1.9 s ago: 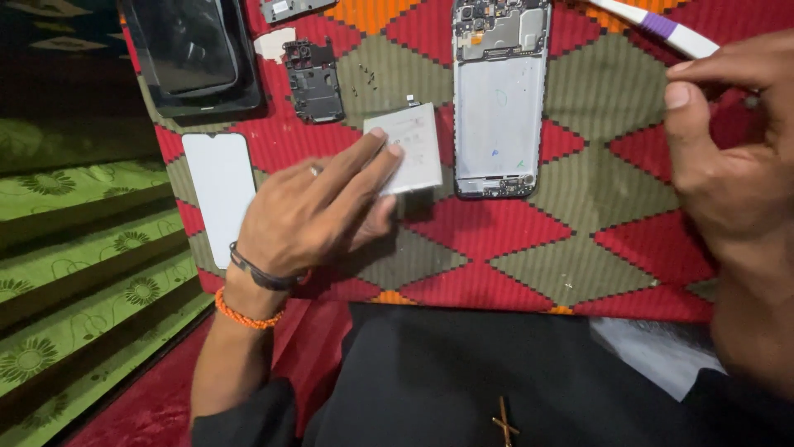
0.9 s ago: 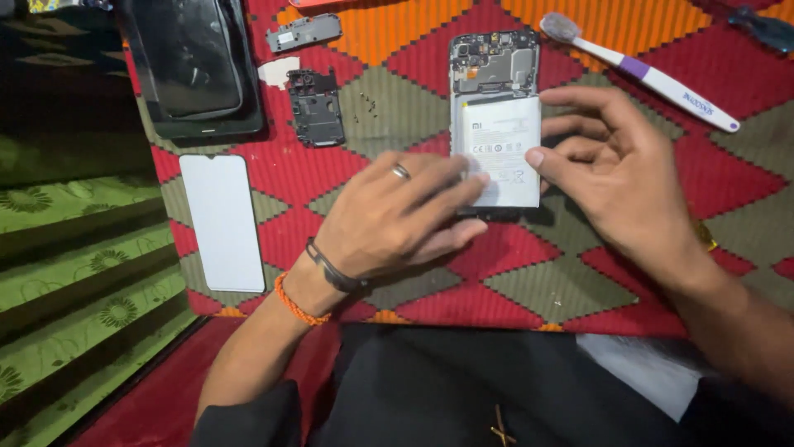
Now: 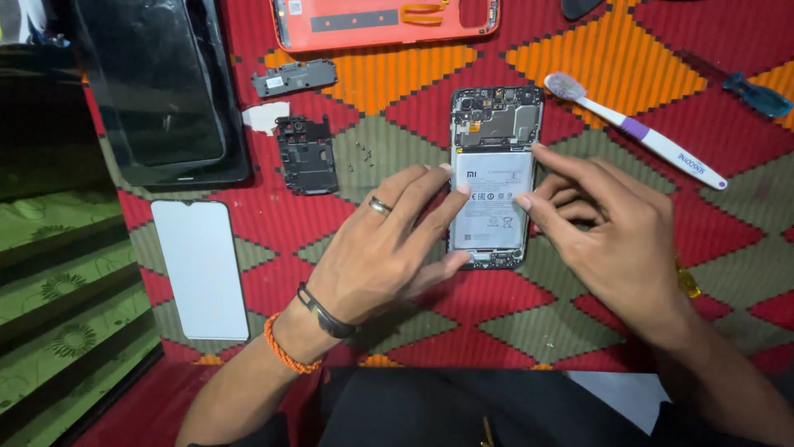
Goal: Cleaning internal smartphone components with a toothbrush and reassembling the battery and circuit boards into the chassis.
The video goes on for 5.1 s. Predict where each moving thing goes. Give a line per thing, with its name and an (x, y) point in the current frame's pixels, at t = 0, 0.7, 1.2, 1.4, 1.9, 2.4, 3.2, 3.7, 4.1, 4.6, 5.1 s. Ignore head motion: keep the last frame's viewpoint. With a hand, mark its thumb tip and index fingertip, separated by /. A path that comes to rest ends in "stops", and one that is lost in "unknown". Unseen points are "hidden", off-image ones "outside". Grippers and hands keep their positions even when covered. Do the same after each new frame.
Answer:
white and purple toothbrush: (634, 128) (634, 128) (634, 128) (634, 128) (634, 128) (634, 128) (648, 126) (645, 123) (651, 129) (679, 123) (695, 130)
black plastic motherboard cover: (306, 155) (306, 155) (306, 155) (306, 155) (306, 155) (306, 155) (306, 155) (306, 155) (329, 165) (351, 160) (481, 245)
left hand: (471, 252)/(459, 189) (493, 253)/(496, 167) (485, 226)/(482, 161) (481, 213)/(484, 156) (460, 197)/(485, 152) (488, 233)/(487, 163) (488, 250)/(496, 183) (393, 206)/(410, 165) (298, 203)/(316, 136) (367, 200)/(371, 137) (496, 309)/(482, 265)
right hand: (523, 205)/(535, 148) (537, 175)/(537, 147) (518, 140)/(514, 137) (520, 145)/(513, 139) (524, 141)/(510, 134) (617, 121)/(622, 104) (635, 119)/(634, 105) (637, 116)/(628, 108) (642, 120)/(641, 105) (667, 109)/(676, 98) (531, 261)/(516, 211)

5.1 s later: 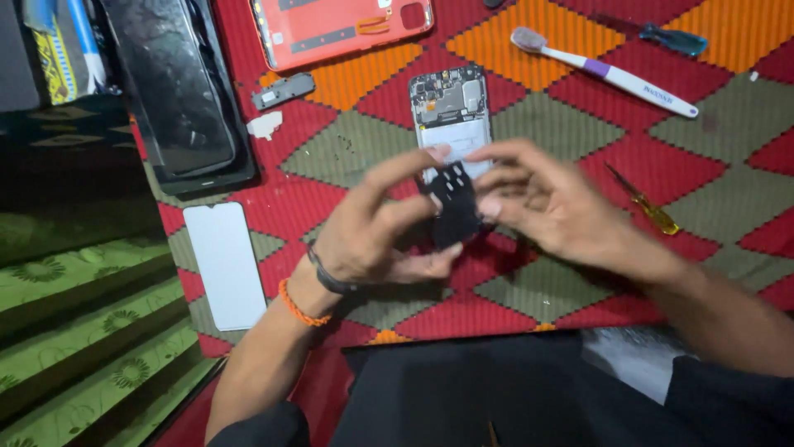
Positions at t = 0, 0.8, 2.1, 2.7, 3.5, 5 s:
white and purple toothbrush: (597, 67) (597, 67) (571, 93) (534, 111) (603, 76) (337, 251)
black plastic motherboard cover: (452, 205) (467, 197) (386, 153) (430, 176) (361, 157) (254, 318)
left hand: (462, 247)/(432, 199) (483, 239)/(461, 189) (363, 191)/(393, 99) (419, 205)/(431, 133) (357, 201)/(343, 99) (215, 380)/(219, 289)
right hand: (489, 205)/(473, 167) (476, 222)/(486, 190) (574, 117)/(600, 88) (551, 126)/(559, 101) (604, 87)/(622, 67) (353, 275)/(348, 262)

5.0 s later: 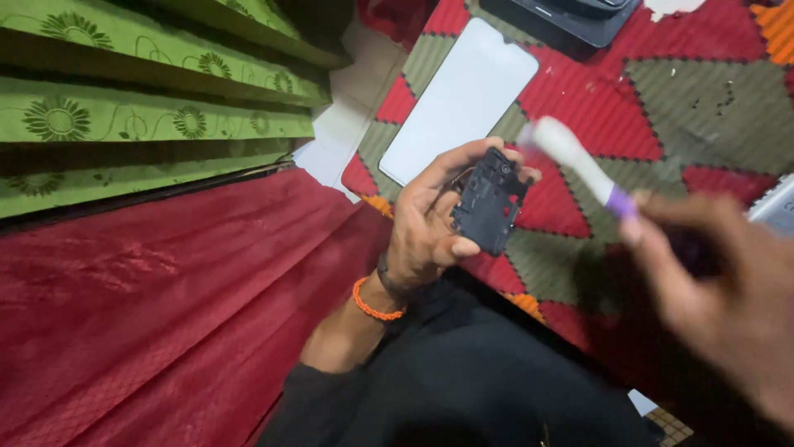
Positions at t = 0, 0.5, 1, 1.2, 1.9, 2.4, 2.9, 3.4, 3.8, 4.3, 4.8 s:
white and purple toothbrush: (620, 202) (608, 215) (604, 256) (613, 231) (599, 280) (584, 296) (604, 253) (633, 240) (616, 277) (644, 248) (647, 246)
black plastic motherboard cover: (491, 201) (488, 201) (484, 202) (498, 200) (503, 201) (520, 210) (522, 213) (508, 199) (533, 206) (528, 221) (523, 208)
left hand: (474, 246)/(493, 144) (471, 247)/(493, 148) (470, 249)/(494, 144) (483, 255)/(500, 145) (484, 253)/(508, 149) (499, 268)/(522, 152) (513, 261)/(527, 157) (495, 246)/(514, 142) (516, 265)/(536, 153) (518, 269)/(539, 156) (505, 260)/(529, 153)
right hand: (619, 240)/(628, 224) (603, 258)/(612, 240) (598, 275)/(608, 257) (594, 274)/(599, 259) (588, 301)/(598, 284) (592, 294)/(597, 281) (596, 273)/(609, 254) (602, 279)/(609, 261) (596, 284)/(604, 273) (605, 277)/(615, 254) (606, 294)/(610, 276)

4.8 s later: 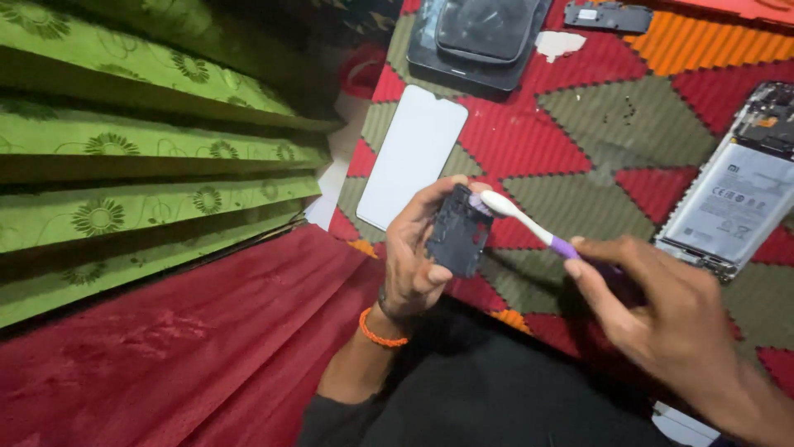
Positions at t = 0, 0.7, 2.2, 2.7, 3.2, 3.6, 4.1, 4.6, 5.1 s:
white and purple toothbrush: (563, 247) (588, 273) outside outside outside stops
black plastic motherboard cover: (459, 231) (466, 228) (567, 239) (618, 275) (740, 233) outside outside outside outside
left hand: (445, 277)/(462, 184) (456, 270)/(468, 179) (556, 270)/(574, 176) (571, 271)/(673, 233) (753, 290)/(762, 170) (757, 195)/outside (763, 158)/outside (753, 148)/outside (763, 145)/outside
right hand: (564, 296)/(565, 278) (594, 296)/(598, 279) outside unknown

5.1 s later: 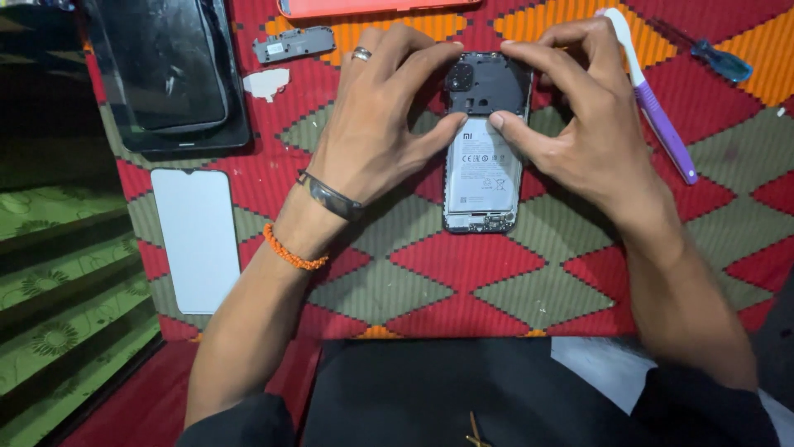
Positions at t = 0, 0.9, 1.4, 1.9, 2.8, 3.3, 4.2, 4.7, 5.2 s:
black plastic motherboard cover: (488, 84) (500, 85) (482, 90) (483, 89) (482, 100) (488, 95) (482, 99) (482, 96) (477, 91)
yellow-handled screwdriver: hidden hidden hidden hidden hidden (673, 225) (695, 227) (645, 101) (453, 95)
left hand: (463, 112)/(457, 47) (447, 135)/(449, 41) (450, 135)/(452, 44) (454, 120)/(454, 43) (455, 115)/(462, 78) (453, 118)/(470, 103) (448, 113)/(463, 95) (452, 129)/(463, 101) (441, 116)/(460, 102)
right hand: (493, 113)/(506, 45) (506, 116)/(526, 49) (492, 118)/(508, 46) (491, 117)/(506, 49) (493, 109)/(499, 71) unknown

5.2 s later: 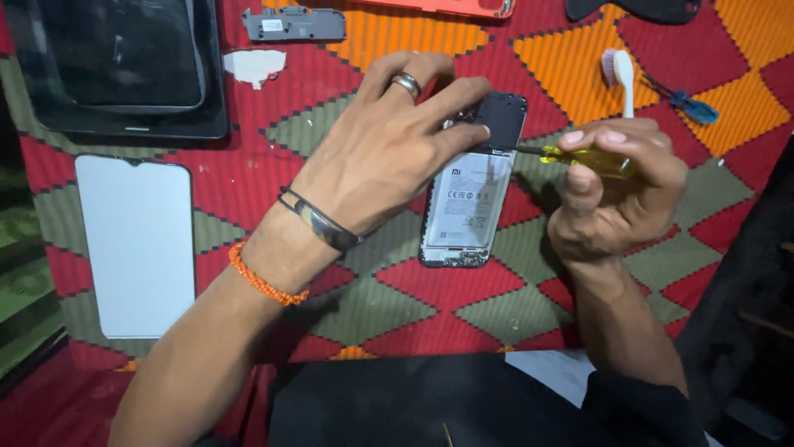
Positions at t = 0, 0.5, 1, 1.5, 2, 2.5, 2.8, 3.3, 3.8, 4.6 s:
yellow-handled screwdriver: (564, 155) (539, 139) (534, 138) (529, 143) (522, 144) (515, 150) (517, 153) (526, 139) (525, 148) (526, 149)
right hand: (589, 166)/(610, 147) (575, 157)/(600, 138) (574, 157)/(600, 133) (547, 160)/(607, 148) (581, 167)/(582, 135) (577, 165)/(599, 144) (582, 182)/(584, 145) (562, 156)/(624, 155) (565, 168)/(576, 154) (577, 168)/(584, 140)

